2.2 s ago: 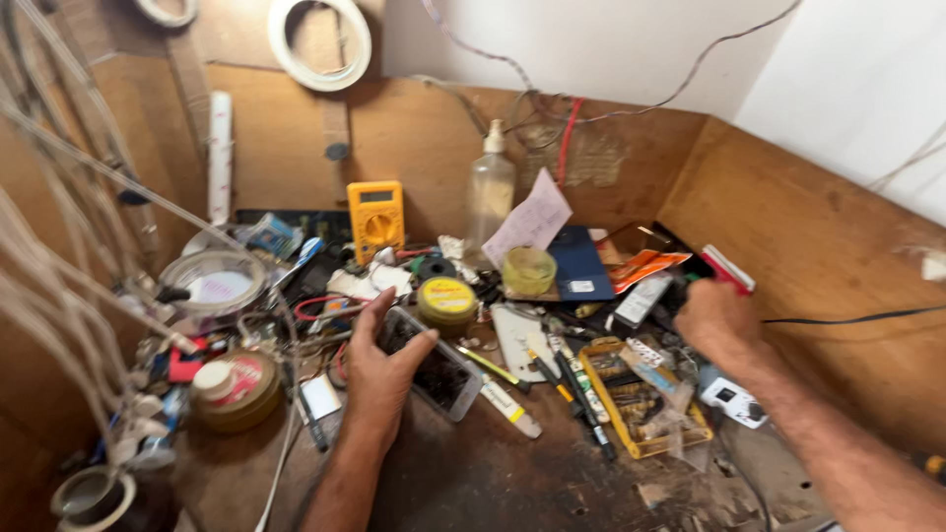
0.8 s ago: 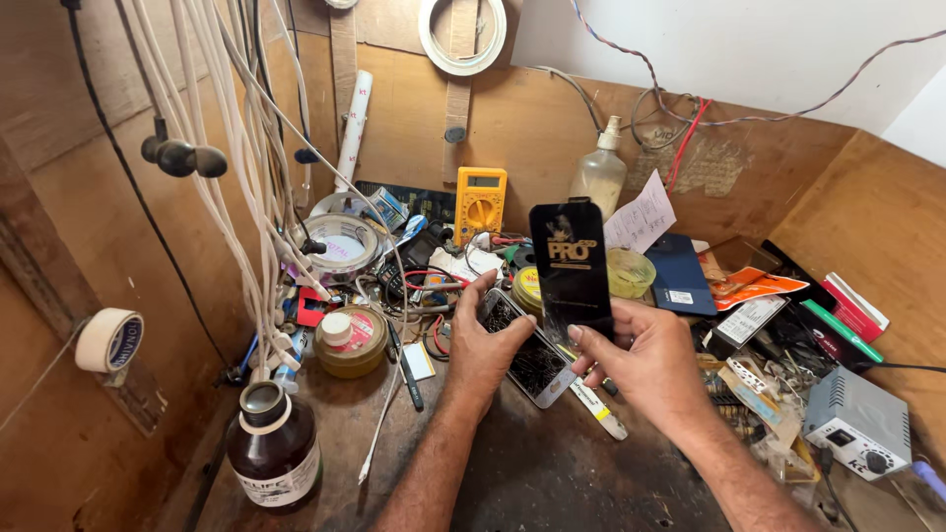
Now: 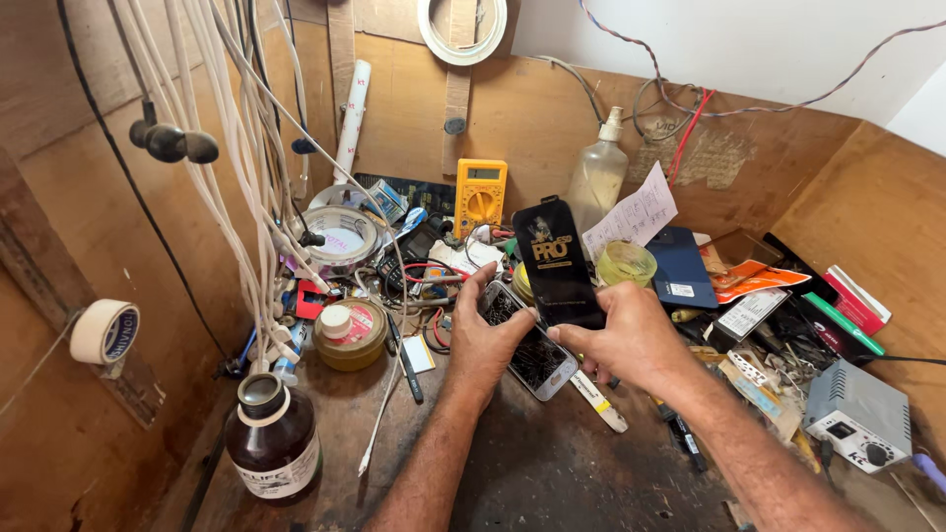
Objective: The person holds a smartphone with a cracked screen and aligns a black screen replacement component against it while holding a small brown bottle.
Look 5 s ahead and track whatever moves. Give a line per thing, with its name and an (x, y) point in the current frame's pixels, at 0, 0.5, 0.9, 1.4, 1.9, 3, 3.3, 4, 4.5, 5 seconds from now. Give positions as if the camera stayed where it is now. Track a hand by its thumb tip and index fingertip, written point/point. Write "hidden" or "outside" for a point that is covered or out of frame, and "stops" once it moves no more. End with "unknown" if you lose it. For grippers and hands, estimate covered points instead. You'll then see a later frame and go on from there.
white smartphone with cracked screen: (526, 341) (528, 341) (527, 342) (527, 342) (526, 342) (527, 339) (521, 324) (506, 330) (504, 338) (511, 341)
black screen sheet with gold PRO logo: (557, 266) (562, 276) (566, 279) (563, 281) (563, 284) (585, 285) (590, 278) (563, 294) (564, 300) (577, 309)
small brown bottle with white label: (273, 440) (273, 440) (273, 440) (273, 440) (273, 440) (273, 440) (273, 440) (273, 440) (273, 440) (293, 398)
left hand: (530, 314)/(493, 266) (532, 312)/(492, 263) (533, 313)/(493, 263) (532, 313)/(492, 263) (531, 314)/(490, 263) (531, 303)/(485, 265) (491, 277)/(466, 258) (478, 273)/(462, 260) (475, 279)/(465, 272) (485, 304)/(466, 275)
right hand: (554, 334)/(573, 341) (564, 344)/(581, 344) (566, 350)/(584, 349) (566, 353)/(581, 351) (566, 353)/(583, 358) (558, 379)/(561, 363) (566, 358)/(562, 344) (570, 349)/(556, 354) (323, 468)/(354, 357) (266, 466)/(284, 383)

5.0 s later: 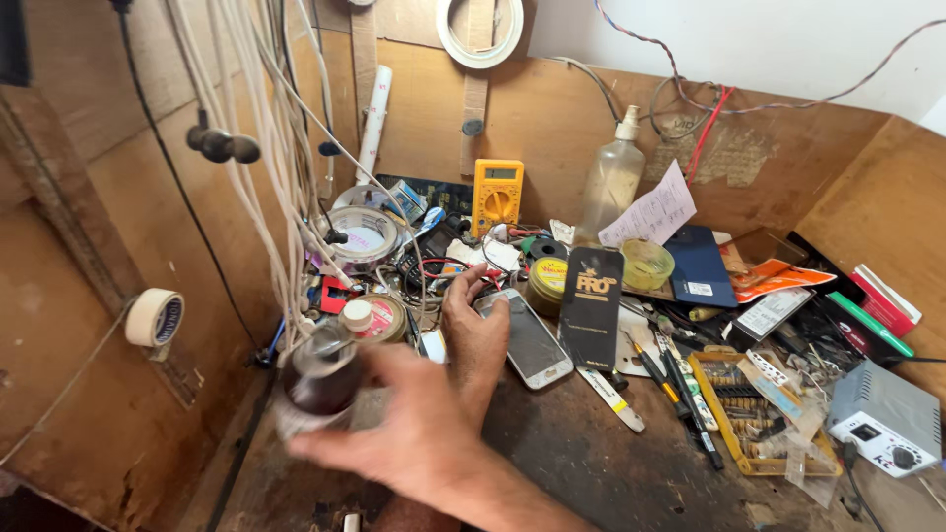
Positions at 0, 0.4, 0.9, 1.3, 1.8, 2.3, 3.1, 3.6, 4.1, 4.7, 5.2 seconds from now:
white smartphone with cracked screen: (526, 338) (541, 339) (554, 349) (560, 356) (566, 360) (529, 338) (498, 321) stops
black screen sheet with gold PRO logo: (591, 306) (602, 289) (611, 305) (610, 308) (612, 310) (584, 283) (543, 270) stops
small brown bottle with white label: (319, 387) (627, 328) (643, 342) (643, 350) (658, 349) (681, 334) (586, 282) (583, 281) (582, 280) (577, 283) (583, 274)
left hand: (500, 302)/(482, 274) (507, 302)/(489, 287) (538, 305)/(534, 287) (527, 300)/(534, 292) (561, 308)/(556, 297) (505, 275)/(520, 276) (424, 281)/(478, 276) stops
right hand: (296, 449)/(311, 374) (590, 352)/(612, 320) (612, 357)/(636, 349) (613, 363)/(636, 350) (628, 363)/(650, 351) (646, 349)/(683, 326) (636, 292)/(583, 254) (630, 280)/(581, 249) (631, 280)/(581, 250) (626, 281)/(580, 250) (637, 284)/(596, 236)

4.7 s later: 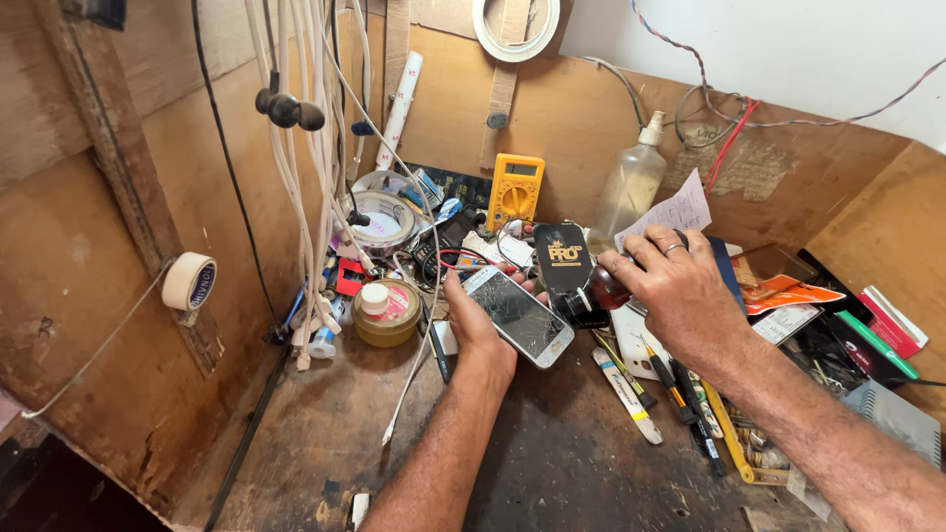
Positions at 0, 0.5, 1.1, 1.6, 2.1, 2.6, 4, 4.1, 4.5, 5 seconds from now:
black screen sheet with gold PRO logo: (566, 270) (568, 274) (564, 273) (569, 276) (573, 277) (602, 290) (632, 309) (631, 309) (610, 305) (608, 312)
small brown bottle with white label: (619, 282) (632, 273) (672, 285) (665, 282) (693, 285) stops
left hand: (449, 268)/(504, 268) (452, 270)/(502, 269) (444, 275)/(495, 269) (450, 271)/(499, 268) (451, 271)/(500, 267) (468, 259)/(532, 260) (465, 266)/(520, 261) (466, 268)/(521, 260) (476, 264)/(533, 265) (479, 266)/(535, 269)
right hand: (652, 288)/(609, 253) (662, 292)/(627, 240) (640, 297)/(671, 284) (623, 292)/(665, 281) (661, 300)/(724, 291) (602, 329)/(589, 333) (586, 356)/(588, 353) (587, 356)/(591, 351) (579, 364)/(584, 364) (574, 368)/(578, 368)

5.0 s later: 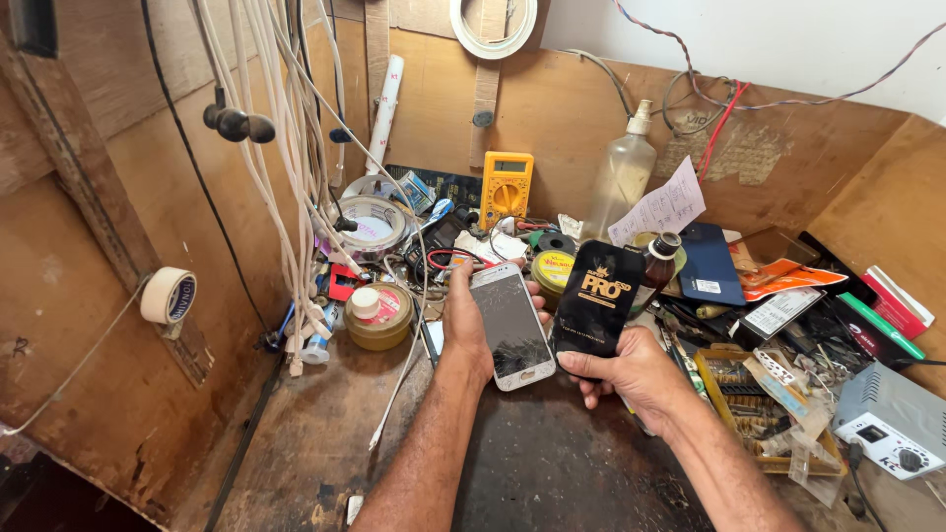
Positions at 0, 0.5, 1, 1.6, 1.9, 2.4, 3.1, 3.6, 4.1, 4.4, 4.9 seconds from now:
white smartphone with cracked screen: (511, 325) (508, 321) (496, 304) (494, 287) stops
black screen sheet with gold PRO logo: (596, 301) (600, 300) (598, 281) (591, 279) (591, 282) (591, 284) (592, 284) (594, 286) (591, 288) (594, 284) (600, 284)
left hand: (464, 263)/(522, 262) (460, 262)/(515, 257) (435, 259)/(502, 260) (443, 244)/(510, 247) (445, 245)/(512, 246) (444, 248)/(511, 249) (438, 252)/(505, 250) (432, 255)/(501, 257) (429, 255)/(502, 258) (434, 255)/(501, 251) (454, 261)/(471, 243)
right hand: (564, 360)/(569, 360) (561, 357)/(565, 358) (554, 327)/(557, 327) (543, 322)/(540, 311) (543, 328)/(541, 318) (542, 328)/(540, 317) (542, 328)/(543, 322) (543, 324)/(544, 322) (543, 327)/(545, 324) stops

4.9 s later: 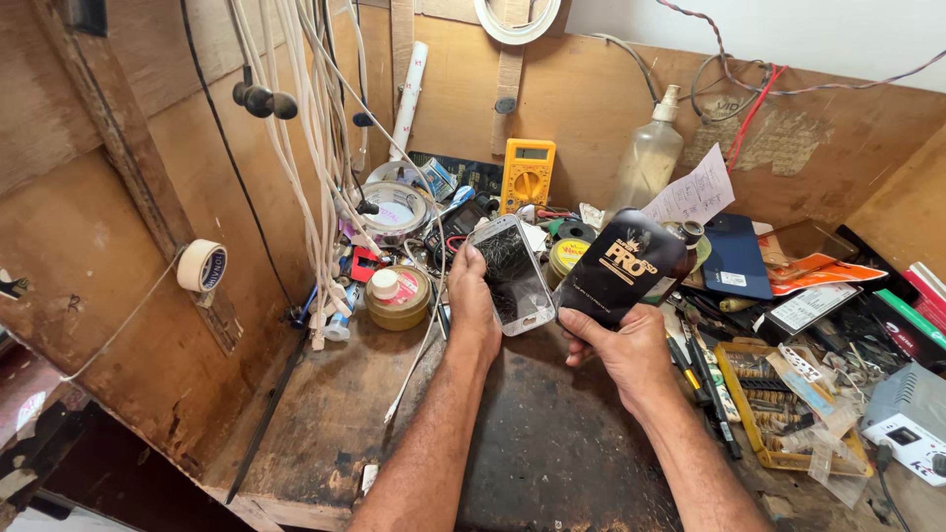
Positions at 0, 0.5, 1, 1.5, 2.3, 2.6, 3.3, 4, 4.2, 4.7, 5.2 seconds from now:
white smartphone with cracked screen: (511, 275) (519, 271) (524, 278) (532, 280) (535, 281) (533, 282) (531, 282) (538, 284) stops
black screen sheet with gold PRO logo: (621, 270) (616, 274) (622, 263) (629, 245) (635, 209) (639, 205) (644, 193) (655, 200) (653, 204) (647, 207) (648, 195)
left hand: (474, 245)/(491, 228) (495, 253)/(479, 217) (502, 250)/(491, 226) (515, 252)/(505, 221) (545, 267)/(510, 220) (561, 278)/(509, 216) (565, 276)/(502, 217) (572, 282)/(507, 217) (571, 282)/(509, 219) (571, 282)/(510, 219) (570, 290)/(521, 218)
right hand: (563, 315)/(567, 315) (567, 312)/(571, 317) (567, 305)/(573, 310) (569, 283)/(576, 290) (566, 248)/(573, 253) (567, 242)/(575, 246) (574, 237)/(581, 235) (582, 238)/(589, 243) (581, 244)/(587, 244) (576, 245)/(584, 241) (587, 245)/(593, 244)

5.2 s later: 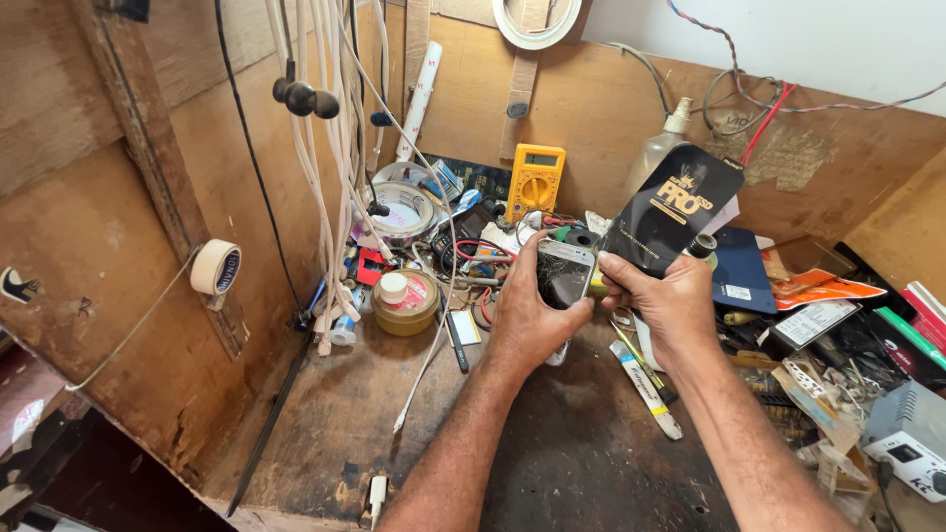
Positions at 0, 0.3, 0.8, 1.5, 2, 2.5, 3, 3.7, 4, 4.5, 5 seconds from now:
black screen sheet with gold PRO logo: (671, 211) (640, 204) (643, 212) (637, 213) (629, 209) (617, 203) (614, 204) (592, 221) (623, 206) (642, 218) (658, 246)
left hand: (586, 303)/(539, 228) (593, 308)/(548, 238) (587, 308)/(547, 241) stops
right hand: (606, 258)/(612, 258) (615, 263)/(619, 268) (608, 268)/(612, 271) (603, 266)/(609, 273) (601, 263)/(608, 270) (601, 264)/(605, 266) (607, 266)/(608, 263) (600, 266)/(602, 259) (603, 262)/(603, 256) (609, 268)/(609, 269) (611, 291)/(612, 291)

